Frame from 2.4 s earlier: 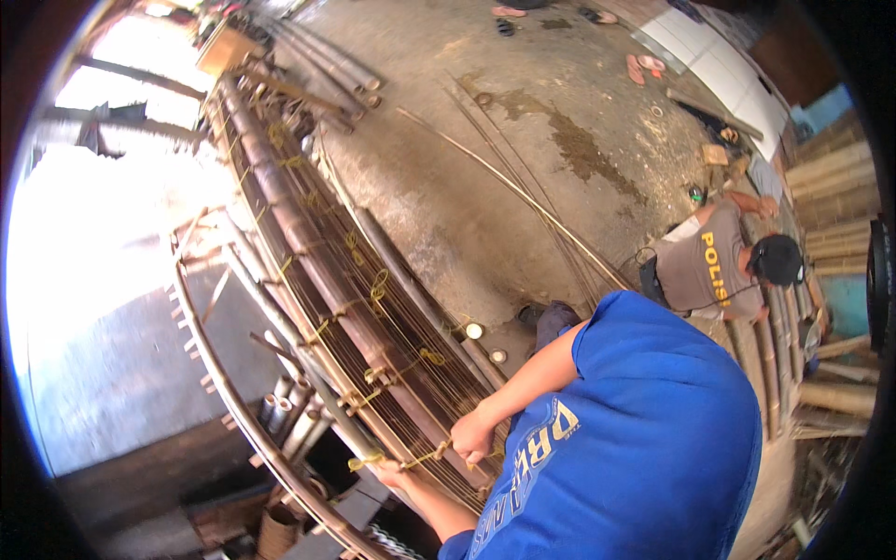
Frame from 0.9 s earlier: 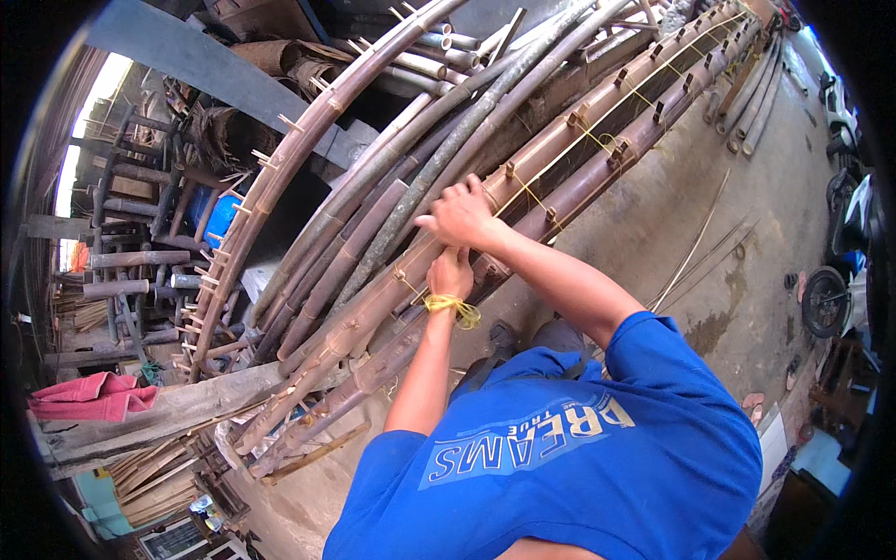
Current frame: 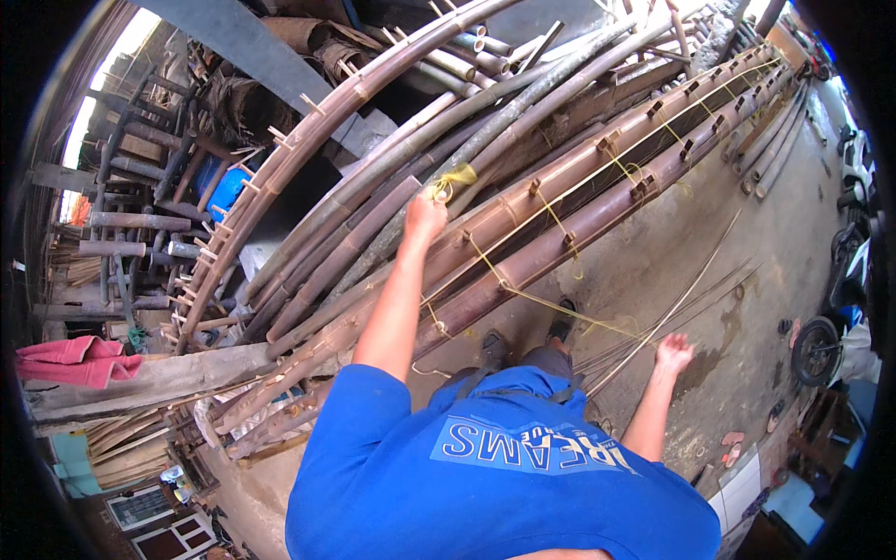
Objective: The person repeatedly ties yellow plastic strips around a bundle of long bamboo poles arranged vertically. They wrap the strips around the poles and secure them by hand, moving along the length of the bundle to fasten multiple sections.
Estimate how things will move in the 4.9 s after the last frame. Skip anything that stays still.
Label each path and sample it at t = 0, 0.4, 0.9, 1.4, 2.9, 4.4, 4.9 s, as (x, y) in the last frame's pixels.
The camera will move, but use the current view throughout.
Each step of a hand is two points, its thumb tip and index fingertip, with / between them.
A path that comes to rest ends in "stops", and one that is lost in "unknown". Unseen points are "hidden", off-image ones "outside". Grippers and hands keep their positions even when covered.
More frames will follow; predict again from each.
long thin bamboo slat: (682, 301) (682, 301) (682, 301) (682, 301) (670, 313) (787, 107) (694, 101)
yellow plastic string bundle: hidden hidden (440, 218) (410, 229) hidden hidden hidden
left hand: (437, 196)/(433, 195) (421, 304)/(419, 298) (427, 299)/(431, 290) (392, 244)/(403, 243) (665, 346)/(664, 338) (712, 179)/(705, 186) (641, 122)/(629, 130)
right hand: (684, 338)/(673, 336) (478, 328)/(460, 345) (386, 271)/(407, 261) (429, 370)/(447, 371) (652, 328)/(654, 330) (773, 108)/(769, 106) (740, 135)/(731, 139)

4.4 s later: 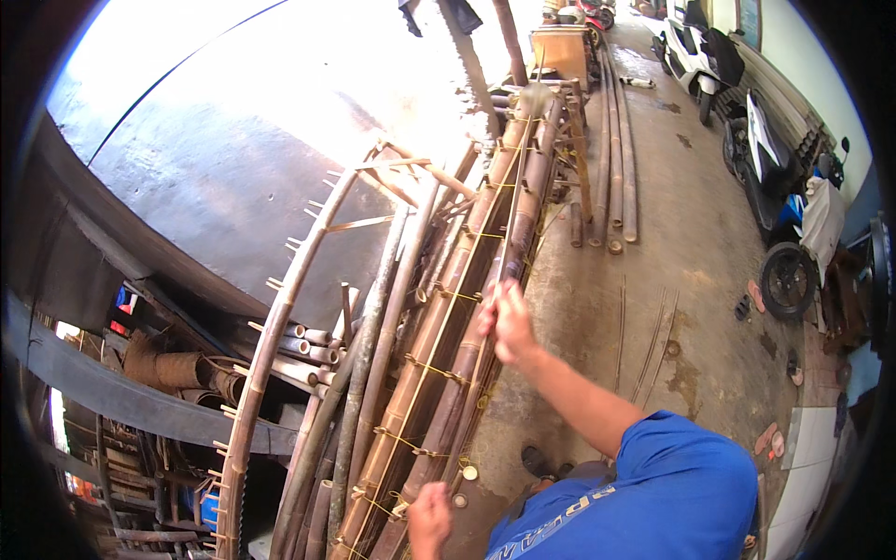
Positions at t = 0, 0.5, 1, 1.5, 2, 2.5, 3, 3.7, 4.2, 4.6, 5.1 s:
long thin bamboo slat: (493, 305) (439, 337) (510, 177) (497, 182) (511, 153) (511, 155) (520, 134) (520, 121) (522, 126) stops
yellow plastic string bundle: hidden hidden hidden hidden hidden (502, 83) (487, 119) (509, 107) stops
yellow plastic string bundle: hidden hidden (533, 89) (533, 89) (533, 89) (533, 89) (533, 89) (533, 89) (518, 92) (506, 95) (599, 142)
left hand: (444, 485)/(449, 485) (375, 454)/(373, 463) (517, 174)/(507, 173) (518, 145)/(515, 148) (527, 140)/(520, 142) (523, 144)/(523, 146) (482, 138)/(480, 145) (532, 115)/(531, 118) (533, 114)/(534, 119) (535, 109)/(536, 113) (528, 107)/(528, 111)
right hand: (501, 286)/(494, 292) (507, 325)/(504, 335) (596, 215)/(591, 223) (588, 177)/(586, 184) (545, 120)/(542, 123) (506, 108)/(516, 117) (569, 130)/(573, 134) (508, 108)/(508, 110) (561, 91)/(565, 97) (481, 67)/(474, 66) (592, 116)/(598, 118)

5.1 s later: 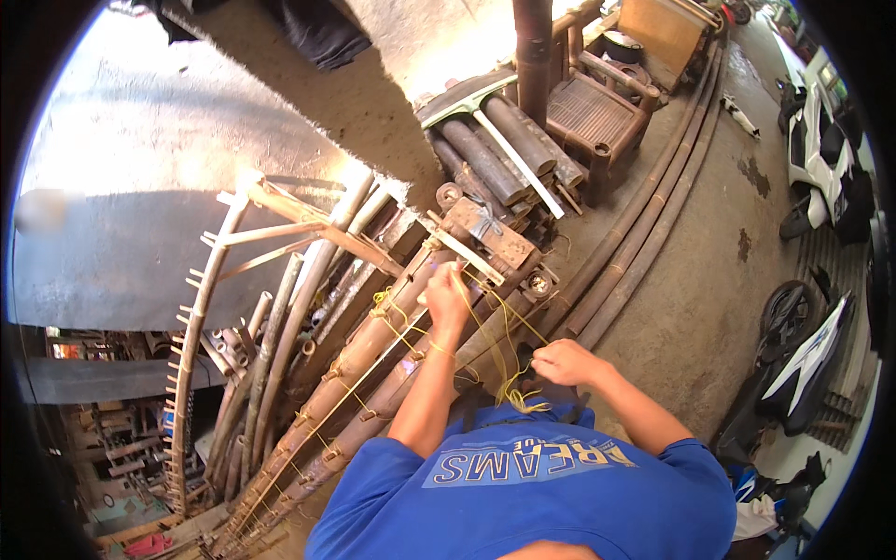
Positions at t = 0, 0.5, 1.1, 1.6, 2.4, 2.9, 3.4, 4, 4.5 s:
yellow plastic string bundle: (519, 399) (484, 314) (470, 386) (538, 384) (476, 268) (527, 298) (818, 430) hidden hidden
left hand: (452, 262)/(453, 263) (366, 214)/(369, 220) (420, 217)/(438, 191) (405, 224)/(455, 218) (460, 252)/(499, 253) (460, 231)/(466, 220) (419, 221)/(430, 225) (306, 293)/(305, 286) (366, 413)/(358, 400)
right hand: (540, 366)/(553, 367) (572, 363)/(576, 378) (508, 420)/(488, 426) (557, 326)/(541, 329) (476, 308)/(475, 302) (641, 392)/(639, 387) unknown

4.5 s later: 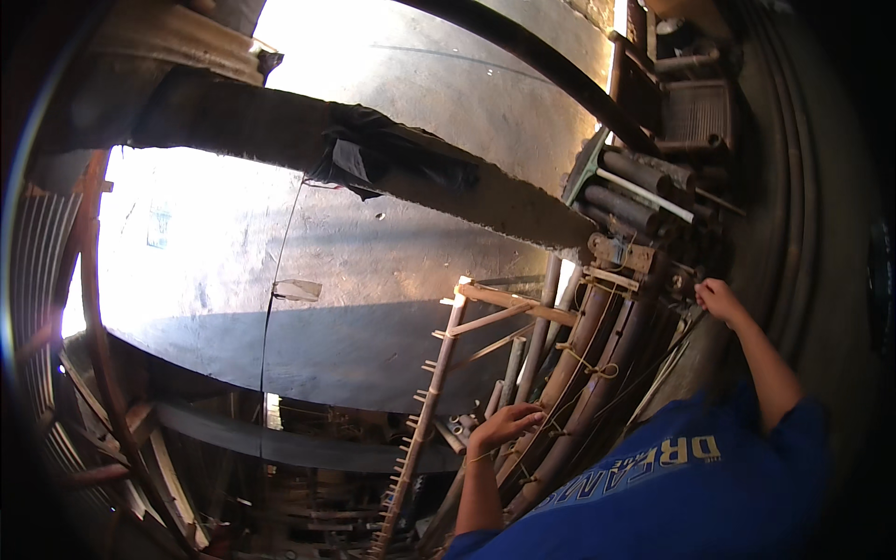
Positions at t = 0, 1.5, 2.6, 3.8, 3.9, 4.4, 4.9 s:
long thin bamboo slat: (560, 399) (560, 399) (560, 399) (560, 399) (560, 399) (512, 466) (480, 492)
yellow plastic string bundle: hidden hidden (512, 427) (536, 379) (531, 391) hidden hidden
yellow plastic string bundle: hidden hidden hidden (555, 462) (558, 456) (583, 456) hidden
left hand: (541, 414)/(542, 413) (542, 420)/(559, 416) (527, 434)/(531, 430) (530, 399)/(539, 398) (510, 382)/(518, 379) (517, 455)/(519, 453) (528, 454)/(534, 450)
right hand: (698, 286)/(699, 298) (672, 327)/(676, 337) (769, 332)/(776, 335) (560, 466)/(579, 463) (559, 462)/(574, 460) (559, 470)/(549, 478) (478, 454)/(488, 464)

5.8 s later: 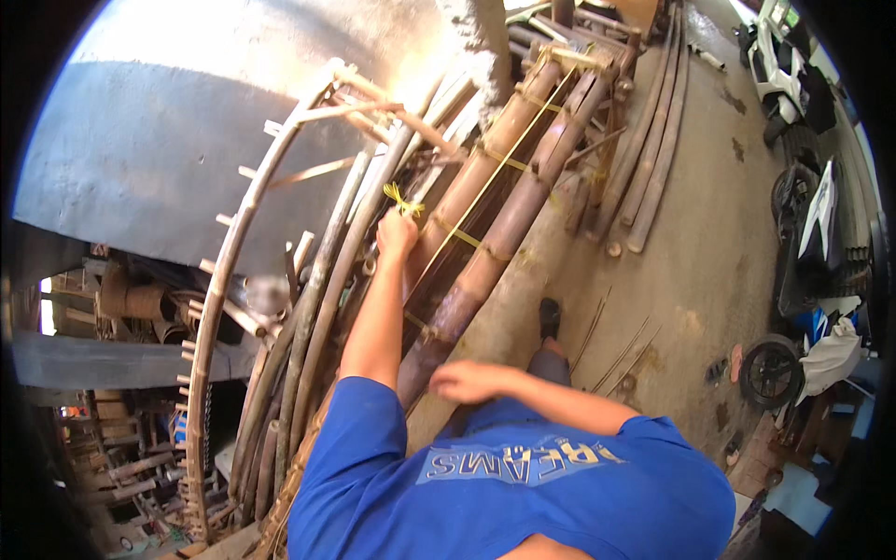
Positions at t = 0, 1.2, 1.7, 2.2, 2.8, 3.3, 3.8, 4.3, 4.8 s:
long thin bamboo slat: (424, 274) (424, 274) (339, 395) (327, 417) (363, 370) (347, 396) (342, 405) (331, 421) (334, 418)
yellow plastic string bundle: (402, 202) (423, 222) hidden hidden hidden hidden hidden hidden hidden
yellow plastic string bundle: hidden hidden hidden (308, 375) (342, 315) hidden hidden hidden hidden
yellow plastic string bundle: hidden hidden hidden hidden hidden (263, 464) (304, 477) hidden hidden
left hand: (405, 213)/(399, 217) (359, 255)/(366, 260) (355, 362)/(354, 354) (362, 362)/(366, 355) (327, 322)/(330, 318) (338, 413)/(332, 404) (321, 417)/(326, 413) (291, 396)/(291, 385) (313, 452)/(312, 443)
right hand: (445, 390)/(436, 385) (443, 369)/(459, 365) (411, 381)/(400, 389) (325, 377)/(344, 378) (392, 468)/(385, 453) (281, 439)/(290, 438) (360, 482)/(378, 477) (359, 498)/(357, 489) (275, 458)/(286, 449)

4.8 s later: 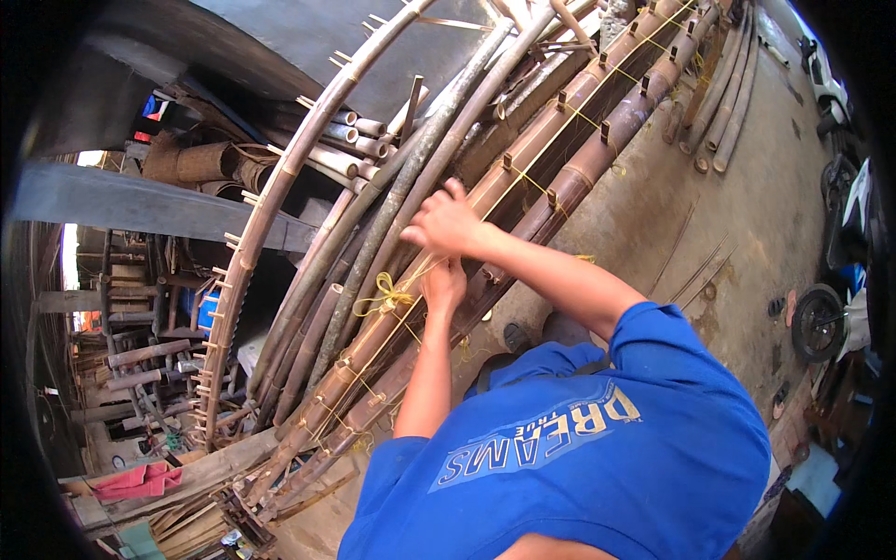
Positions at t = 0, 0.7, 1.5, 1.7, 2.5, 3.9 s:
long thin bamboo slat: (493, 210) (478, 222) (450, 267) (426, 295) (435, 282) (435, 282)
yellow plastic string bundle: (385, 297) (422, 202) (437, 227) hidden hidden hidden
yellow plastic string bundle: hidden hidden (348, 368) (331, 383) hidden hidden
left hand: (457, 253)/(452, 247) (417, 211)/(418, 214) (408, 313)/(408, 303) (404, 319)/(406, 315) (351, 356)/(350, 348) (317, 379)/(318, 370)
right hand: (411, 244)/(424, 239) (486, 334)/(488, 327) (364, 309)/(381, 293) (395, 372)/(417, 370) (415, 397)/(406, 410) (366, 446)/(363, 443)

